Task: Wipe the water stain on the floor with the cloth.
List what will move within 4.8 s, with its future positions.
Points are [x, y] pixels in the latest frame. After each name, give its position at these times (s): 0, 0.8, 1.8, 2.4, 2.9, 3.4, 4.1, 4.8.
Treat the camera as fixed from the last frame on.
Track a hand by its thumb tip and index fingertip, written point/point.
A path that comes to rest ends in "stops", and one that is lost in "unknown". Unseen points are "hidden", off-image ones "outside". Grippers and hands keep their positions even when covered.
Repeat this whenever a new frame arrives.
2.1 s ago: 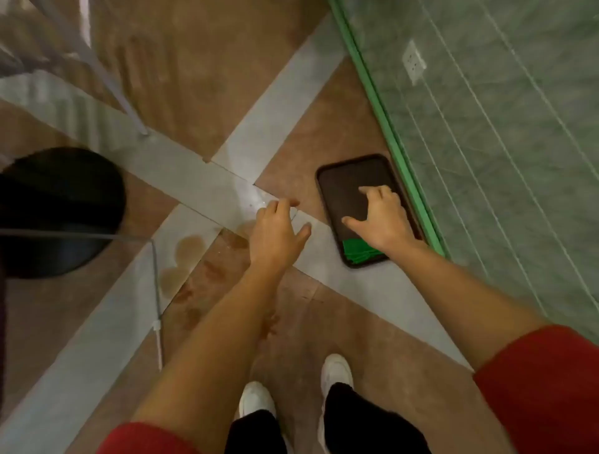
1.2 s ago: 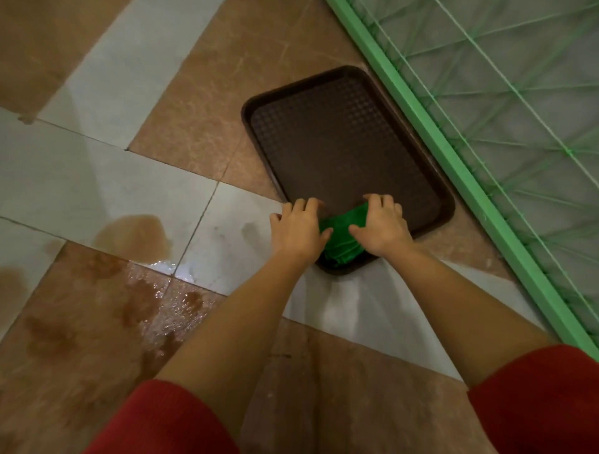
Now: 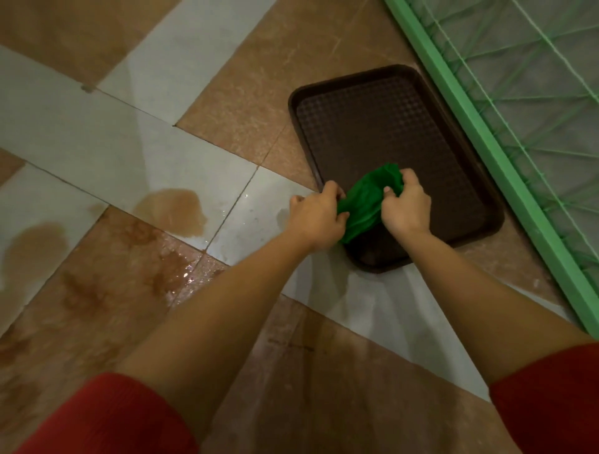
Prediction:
green cloth: [367, 201] [250, 249] [238, 234] [234, 226] [228, 222] [217, 253] [214, 266] [209, 287]
left hand: [347, 207]/[340, 194] [252, 243]/[252, 230] [226, 225]/[218, 202] [194, 225]/[181, 200] [192, 232]/[181, 204] [203, 248]/[194, 218] [192, 282]/[169, 231] [181, 282]/[161, 238]
right hand: [390, 185]/[392, 174] [262, 224]/[271, 185] [241, 236]/[239, 202] [241, 226]/[237, 191] [235, 223]/[229, 191] [222, 253]/[218, 218] [215, 270]/[218, 232] [224, 277]/[207, 253]

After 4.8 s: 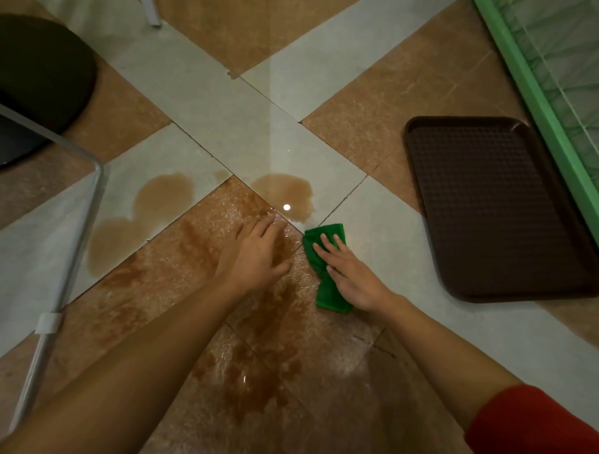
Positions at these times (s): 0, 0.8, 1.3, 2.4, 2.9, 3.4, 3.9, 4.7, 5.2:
green cloth: [329, 267] [319, 266] [331, 261] [327, 266] [311, 286] [305, 294] [298, 307] [315, 297] [323, 301]
left hand: [294, 257]/[286, 213] [301, 256]/[295, 214] [291, 249]/[282, 209] [282, 251]/[280, 215] [269, 276]/[266, 241] [266, 283]/[263, 249] [273, 283]/[271, 253] [273, 293]/[275, 262] [276, 298]/[278, 269]
right hand: [325, 264]/[313, 239] [314, 266]/[309, 237] [330, 266]/[321, 229] [318, 270]/[317, 233] [314, 300]/[296, 256] [309, 310]/[285, 265] [308, 323]/[274, 285] [315, 313]/[293, 270] [326, 318]/[307, 275]

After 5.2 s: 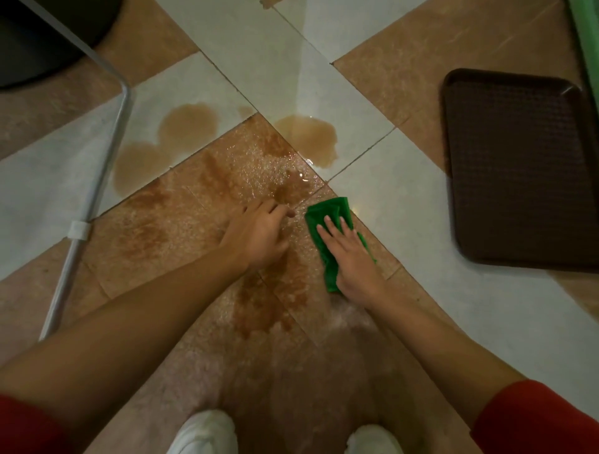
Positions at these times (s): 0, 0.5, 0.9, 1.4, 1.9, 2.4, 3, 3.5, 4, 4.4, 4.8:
green cloth: [335, 243] [325, 248] [327, 251] [320, 261] [319, 267] [322, 275] [318, 272] [310, 254] [303, 249] [297, 268] [292, 269]
left hand: [290, 233]/[295, 207] [286, 238]/[288, 210] [285, 240]/[280, 209] [266, 243]/[259, 210] [267, 253]/[264, 220] [267, 258]/[266, 229] [260, 269]/[260, 238] [266, 270]/[264, 231] [256, 263]/[252, 220] [253, 263]/[249, 219] [255, 266]/[251, 225]
right hand: [336, 260]/[322, 217] [317, 262]/[303, 222] [321, 266]/[307, 221] [325, 278]/[296, 239] [326, 284]/[303, 242] [314, 293]/[305, 258] [305, 284]/[305, 248] [297, 268]/[297, 230] [300, 261]/[286, 228] [292, 280]/[280, 251] [278, 292]/[271, 254]

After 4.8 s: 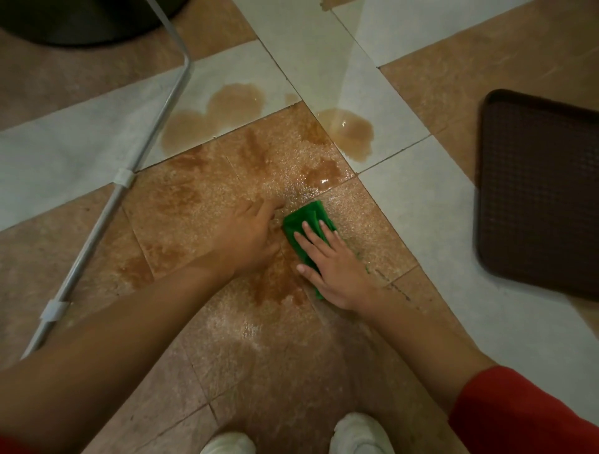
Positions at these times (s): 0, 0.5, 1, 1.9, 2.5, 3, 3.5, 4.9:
green cloth: [314, 246] [306, 248] [302, 258] [314, 261] [346, 238] [318, 241] [304, 243] [297, 267]
left hand: [279, 236]/[283, 197] [272, 238]/[275, 199] [269, 236]/[267, 197] [280, 242]/[285, 205] [282, 254]/[276, 218] [267, 269]/[256, 223] [261, 257]/[249, 212] [258, 259]/[255, 223]
right hand: [297, 265]/[296, 229] [293, 273]/[289, 233] [295, 274]/[286, 241] [317, 274]/[302, 244] [339, 247]/[336, 214] [312, 251]/[303, 221] [303, 253]/[289, 226] [292, 281]/[288, 246]

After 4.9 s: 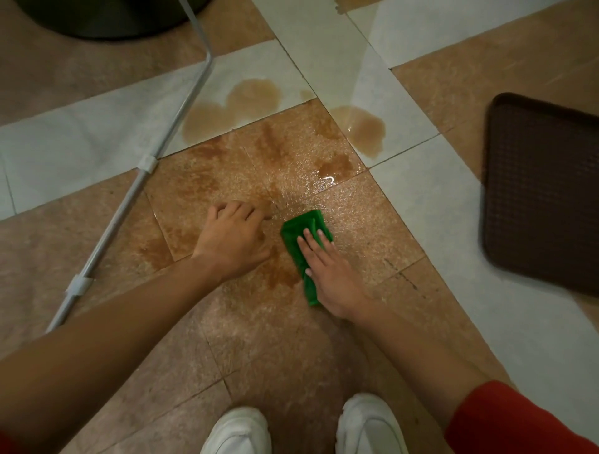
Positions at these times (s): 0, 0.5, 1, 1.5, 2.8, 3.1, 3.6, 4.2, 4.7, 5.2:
green cloth: [310, 253] [313, 246] [318, 237] [305, 229] [309, 253] [304, 240] [307, 250] [300, 260] [287, 250] [289, 251]
left hand: [275, 242]/[273, 209] [282, 241]/[284, 206] [265, 238]/[264, 210] [266, 244]/[266, 210] [315, 255]/[324, 217] [309, 241]/[318, 207] [316, 258]/[314, 238] [304, 265]/[314, 245] [289, 255]/[302, 225] [291, 260]/[305, 226]
right hand: [305, 266]/[302, 233] [307, 267]/[305, 226] [317, 252]/[306, 220] [308, 243]/[296, 212] [349, 230]/[351, 202] [343, 231]/[344, 202] [333, 246]/[338, 210] [332, 244]/[337, 208] [321, 253]/[327, 215] [319, 248]/[326, 212]

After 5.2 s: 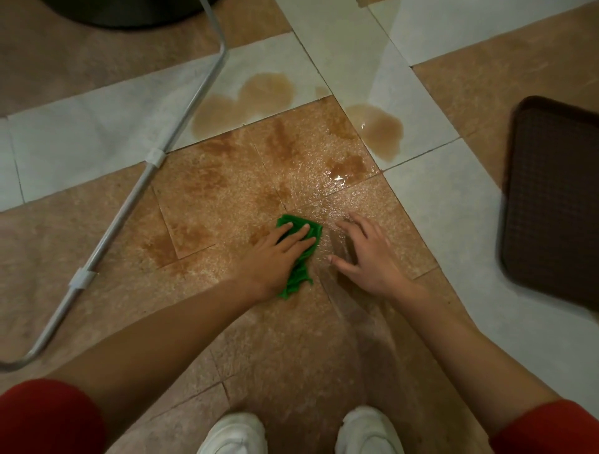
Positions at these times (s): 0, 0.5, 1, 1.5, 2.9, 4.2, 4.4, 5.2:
green cloth: [296, 254] [310, 239] [329, 237] [341, 232] [320, 225] [264, 228] [282, 241] [256, 214]
left hand: [297, 264]/[313, 229] [310, 256]/[328, 222] [325, 249]/[347, 219] [340, 248]/[361, 221] [328, 244]/[336, 211] [267, 239]/[276, 204] [285, 265]/[298, 224] [269, 229]/[270, 191]
right hand: [327, 253]/[336, 216] [330, 247]/[339, 212] [363, 238]/[380, 207] [369, 246]/[388, 208] [352, 260]/[375, 208] [315, 259]/[330, 211] [312, 252]/[328, 204] [311, 248]/[327, 205]

